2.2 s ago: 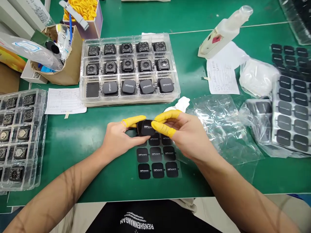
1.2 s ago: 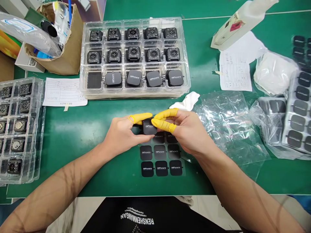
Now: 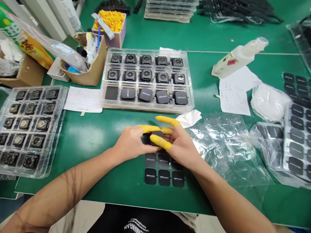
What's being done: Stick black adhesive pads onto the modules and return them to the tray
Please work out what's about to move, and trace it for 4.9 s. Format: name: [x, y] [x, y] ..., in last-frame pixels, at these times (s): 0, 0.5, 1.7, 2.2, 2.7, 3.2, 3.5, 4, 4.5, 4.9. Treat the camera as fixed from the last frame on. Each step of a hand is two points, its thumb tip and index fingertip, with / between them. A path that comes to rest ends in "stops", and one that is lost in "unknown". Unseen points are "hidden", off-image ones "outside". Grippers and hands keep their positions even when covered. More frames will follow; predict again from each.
black smartwatch module: [156, 138] hidden [109, 91] stops
black smartwatch module: [114, 75] [114, 75] [113, 78] [113, 76] [148, 105] [178, 123] [183, 121] [166, 133] [159, 134] [155, 136]
black adhesive pad with logo: [156, 137] hidden [109, 90] stops
left hand: [159, 147]/[159, 130] [147, 136]/[157, 131] [144, 138]/[158, 136] [144, 137]/[158, 135] [157, 141]/[154, 121] [155, 136]/[154, 124] [155, 136]/[154, 123] [157, 135]/[153, 121] [163, 147]/[156, 124] [156, 144]/[155, 127]

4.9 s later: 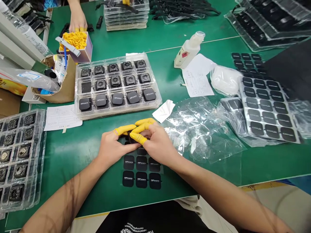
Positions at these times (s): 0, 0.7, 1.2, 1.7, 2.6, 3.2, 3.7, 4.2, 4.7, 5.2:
black smartwatch module: [135, 137] [131, 132] [131, 134] [132, 134] [133, 133] [133, 133] [131, 132] [134, 137] [137, 140] [139, 142]
small white wiping cloth: [164, 111] [163, 109] [134, 131] [141, 131] [140, 126] [144, 117] [142, 118] [160, 113] stops
left hand: [138, 143]/[134, 128] [137, 139]/[130, 126] [137, 141]/[134, 127] [138, 141]/[133, 126] [138, 141]/[133, 127] [138, 140]/[132, 127] [138, 139]/[131, 128] [140, 146]/[132, 131] [141, 148]/[135, 134] [144, 147]/[140, 135]
right hand: [130, 136]/[130, 135] [169, 104]/[172, 101] [137, 137]/[134, 137] [137, 129]/[136, 130] [135, 127]/[139, 128] [138, 121]/[143, 123] [143, 121]/[144, 120] [147, 128]/[140, 121] [147, 127]/[138, 124] [145, 122]/[146, 123]

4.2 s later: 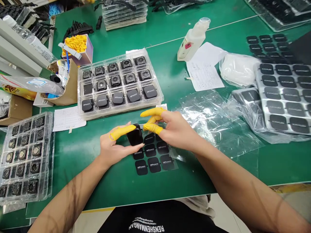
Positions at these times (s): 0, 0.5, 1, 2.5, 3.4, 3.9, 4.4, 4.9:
black smartwatch module: [135, 135] [137, 138] [140, 140] [138, 135] stops
black adhesive pad with logo: hidden hidden [138, 124] [137, 135] stops
left hand: [141, 144]/[132, 129] [142, 146]/[135, 132] [145, 145]/[140, 133] [141, 142]/[139, 127] stops
right hand: [148, 126]/[140, 119] [147, 126]/[138, 123] [145, 120]/[145, 122] [136, 134]/[141, 132] [134, 134]/[141, 133] [135, 133]/[141, 132] [135, 132]/[141, 133] [131, 132]/[138, 119]

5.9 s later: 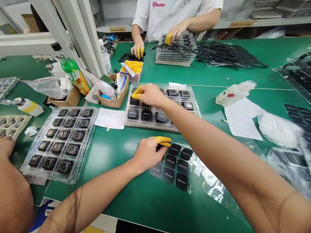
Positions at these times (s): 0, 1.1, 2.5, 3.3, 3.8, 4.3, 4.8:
black smartwatch module: hidden [174, 149] [170, 146] [169, 148] [166, 149] [168, 148] [171, 147]
small white wiping cloth: [203, 140] [203, 140] [203, 140] [171, 142] [166, 150] [171, 143] [198, 135]
left hand: [164, 147]/[171, 141] [179, 162]/[172, 136] [177, 155]/[172, 139] [177, 156]/[172, 141] [171, 156]/[172, 143] [172, 155]/[170, 140] [176, 155]/[171, 140]
right hand: [134, 96]/[134, 96] [172, 145]/[173, 140] [206, 145]/[204, 146] [182, 142]/[176, 143] [176, 146]/[171, 147] [178, 141]/[176, 142] [189, 136]/[188, 140]

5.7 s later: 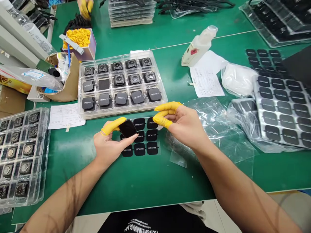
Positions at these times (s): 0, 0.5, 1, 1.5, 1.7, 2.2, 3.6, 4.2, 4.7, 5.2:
black smartwatch module: [128, 129] [126, 124] [138, 134] [139, 134] [139, 135] [137, 134] [104, 84] stops
black smartwatch module: [119, 80] [119, 80] [119, 80] [119, 80] [119, 80] [119, 80] [116, 86] [132, 137] [133, 137] [132, 133]
black adhesive pad with logo: [152, 123] [154, 122] [137, 135] [137, 135] [137, 135] [137, 135] [104, 84] stops
black adhesive pad with logo: [139, 124] [139, 124] hidden hidden hidden hidden [146, 132] stops
clear sheet of black pads: [139, 136] [144, 135] [146, 147] stops
left hand: [136, 133]/[124, 124] [135, 131]/[124, 116] [141, 141]/[137, 125] [141, 142]/[138, 125] [141, 142]/[138, 125] [141, 142]/[137, 127] [130, 136]/[137, 128] [144, 146]/[133, 121] [141, 143]/[136, 126] [139, 140]/[136, 123]
right hand: [150, 119]/[154, 112] [161, 115]/[166, 117] [135, 134]/[140, 129] [135, 133]/[140, 128] [136, 133]/[140, 128] [134, 126]/[139, 119] [117, 90]/[122, 84] [128, 141]/[137, 124] [128, 136]/[131, 132] [178, 119]/[184, 114]

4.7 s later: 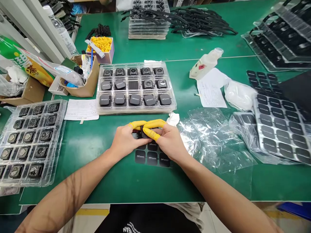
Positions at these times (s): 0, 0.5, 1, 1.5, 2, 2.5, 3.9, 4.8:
small white wiping cloth: [173, 119] [173, 119] [142, 133] [146, 135] [153, 128] [164, 118] [175, 115] [175, 115]
right hand: [142, 131]/[143, 129] [186, 122]/[191, 119] [149, 129]/[149, 127] [147, 128]/[150, 128] [152, 123]/[155, 124] [163, 116]/[165, 117] [151, 128]/[154, 127] [148, 130]/[153, 127]

